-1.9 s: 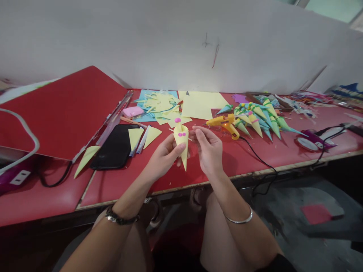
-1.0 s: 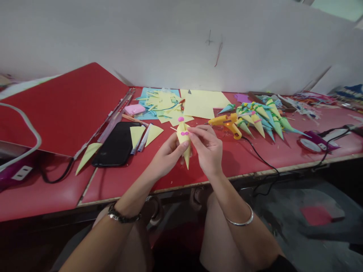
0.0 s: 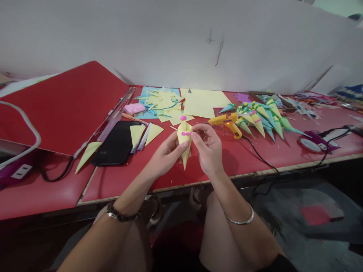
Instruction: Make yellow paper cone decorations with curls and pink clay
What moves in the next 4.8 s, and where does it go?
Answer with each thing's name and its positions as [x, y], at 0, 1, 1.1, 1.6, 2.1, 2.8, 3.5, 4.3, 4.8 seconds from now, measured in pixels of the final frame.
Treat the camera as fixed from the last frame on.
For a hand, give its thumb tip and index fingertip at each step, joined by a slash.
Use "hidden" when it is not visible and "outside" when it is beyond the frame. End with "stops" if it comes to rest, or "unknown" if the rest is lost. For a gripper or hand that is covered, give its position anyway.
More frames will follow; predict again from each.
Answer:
yellow paper cone with pink clay beads: [185, 141] [185, 142] [185, 142] [170, 136] [169, 134] [174, 137] stops
left hand: [190, 143]/[192, 140] [194, 146]/[192, 143] [193, 147]/[192, 143] [177, 142]/[173, 140] [176, 141]/[172, 142] [181, 141]/[179, 141] [180, 142]/[178, 142] [181, 141]/[179, 141] [186, 142]/[181, 136]
right hand: [193, 133]/[193, 132] [191, 134]/[190, 128] [192, 134]/[189, 126] [193, 144]/[189, 142] [183, 152]/[179, 149] [199, 129]/[196, 131] [195, 130]/[192, 130] [195, 130]/[191, 130] [195, 129]/[193, 133]

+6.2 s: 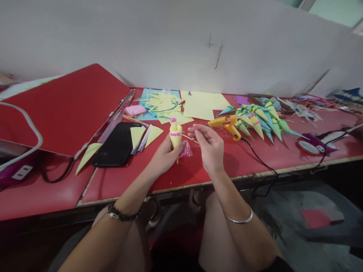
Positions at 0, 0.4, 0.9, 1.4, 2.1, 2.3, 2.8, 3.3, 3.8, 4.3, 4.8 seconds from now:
yellow paper cone with pink clay beads: [176, 138] [177, 139] [179, 140] [180, 141] [180, 141] [180, 141] [181, 143] [181, 143] [182, 143] [166, 133] [170, 136]
left hand: [186, 142]/[184, 143] [186, 143]/[183, 145] [189, 144]/[185, 147] [190, 145]/[187, 146] [190, 145]/[186, 148] [191, 146]/[188, 148] [191, 150]/[188, 149] [191, 151]/[188, 151] [192, 151]/[189, 150] [177, 139]/[175, 138] [181, 141]/[176, 143]
right hand: [197, 132]/[194, 127] [193, 133]/[194, 131] [189, 136]/[186, 132] [186, 137]/[183, 132] [188, 136]/[187, 136] [188, 136]/[188, 135] [185, 139]/[181, 128] [185, 139]/[180, 131] [186, 138]/[180, 131] [194, 142]/[190, 143] [189, 146]/[180, 145]

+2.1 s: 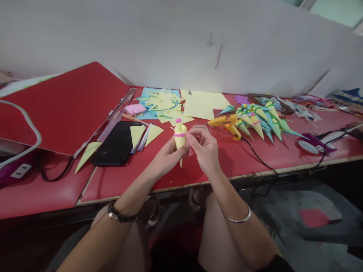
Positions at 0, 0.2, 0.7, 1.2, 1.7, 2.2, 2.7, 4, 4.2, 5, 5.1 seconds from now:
yellow paper cone with pink clay beads: [180, 140] [180, 140] [181, 142] [181, 142] [182, 142] [166, 133] [170, 136] [171, 136] [172, 137] [175, 138] [175, 138]
left hand: [191, 145]/[186, 147] [191, 145]/[188, 147] [191, 149]/[188, 148] [191, 150]/[188, 150] [192, 150]/[189, 149] [177, 139]/[175, 137] [181, 140]/[176, 143] [179, 143]/[176, 145] [180, 142]/[177, 143] [184, 139]/[181, 148] [181, 135]/[180, 149]
right hand: [188, 135]/[187, 135] [188, 136]/[188, 134] [185, 138]/[181, 127] [186, 138]/[180, 130] [186, 138]/[180, 130] [194, 142]/[190, 143] [189, 145]/[180, 144] [194, 132]/[193, 133] [192, 133]/[191, 131] [193, 132]/[192, 138] [193, 132]/[191, 135]

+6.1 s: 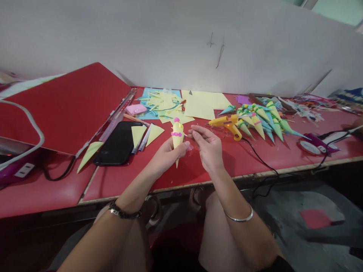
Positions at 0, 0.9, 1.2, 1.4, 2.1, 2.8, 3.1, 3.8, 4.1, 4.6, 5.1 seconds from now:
yellow paper cone with pink clay beads: [178, 139] [181, 141] [181, 142] [181, 142] [181, 141] [180, 142] [180, 142] [182, 143] [182, 143] [170, 137] [170, 138]
small plastic bag of pink clay: [189, 149] [189, 149] [189, 149] [189, 149] [189, 149] [189, 149] [189, 149] [189, 149] [189, 149] [189, 149] [179, 148]
left hand: [189, 142]/[182, 150] [192, 145]/[185, 151] [191, 146]/[184, 152] [191, 147]/[184, 152] [191, 146]/[184, 151] [190, 148]/[185, 151] [191, 149]/[185, 152] [190, 150]/[185, 154] [191, 152]/[187, 153] [180, 143]/[175, 147] [178, 143]/[174, 148]
right hand: [193, 133]/[193, 128] [189, 137]/[185, 133] [189, 137]/[184, 132] [189, 137]/[184, 132] [190, 136]/[185, 135] [187, 137]/[186, 131] [185, 138]/[182, 128] [186, 139]/[182, 131] [187, 139]/[182, 132] [197, 139]/[190, 135] [186, 144]/[180, 142]

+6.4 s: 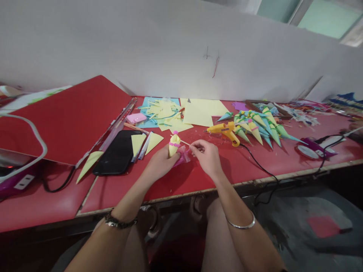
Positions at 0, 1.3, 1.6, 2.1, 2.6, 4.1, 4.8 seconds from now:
left hand: [180, 152]/[175, 157] [183, 150]/[179, 160] [184, 149]/[180, 156] [183, 148]/[182, 157] [186, 150]/[186, 158] [190, 154]/[187, 162] [187, 151]/[188, 162]
right hand: [192, 146]/[190, 149] [189, 143]/[186, 142] [190, 142]/[186, 141] [189, 142]/[189, 141] [193, 141]/[189, 138] [199, 138]/[196, 139] [195, 141]/[192, 137]

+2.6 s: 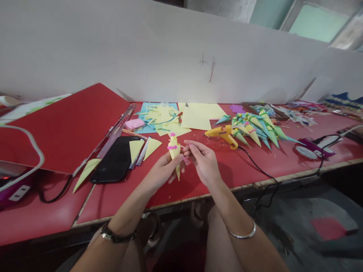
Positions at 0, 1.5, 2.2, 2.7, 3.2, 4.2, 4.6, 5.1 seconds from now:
yellow paper cone with pink clay beads: [175, 152] [178, 155] [177, 156] [179, 156] stops
left hand: [184, 155]/[184, 163] [188, 159]/[185, 167] [185, 156]/[187, 167] [188, 158]/[187, 168] [188, 159]/[188, 168] [188, 160]/[187, 173] [190, 162]/[187, 177] [191, 166]/[186, 177]
right hand: [190, 146]/[186, 143] [197, 143]/[194, 144] [192, 146]/[190, 142] [185, 150]/[181, 147] [185, 150]/[179, 148] [184, 151]/[183, 147] [182, 152]/[178, 146] [182, 153]/[179, 146]

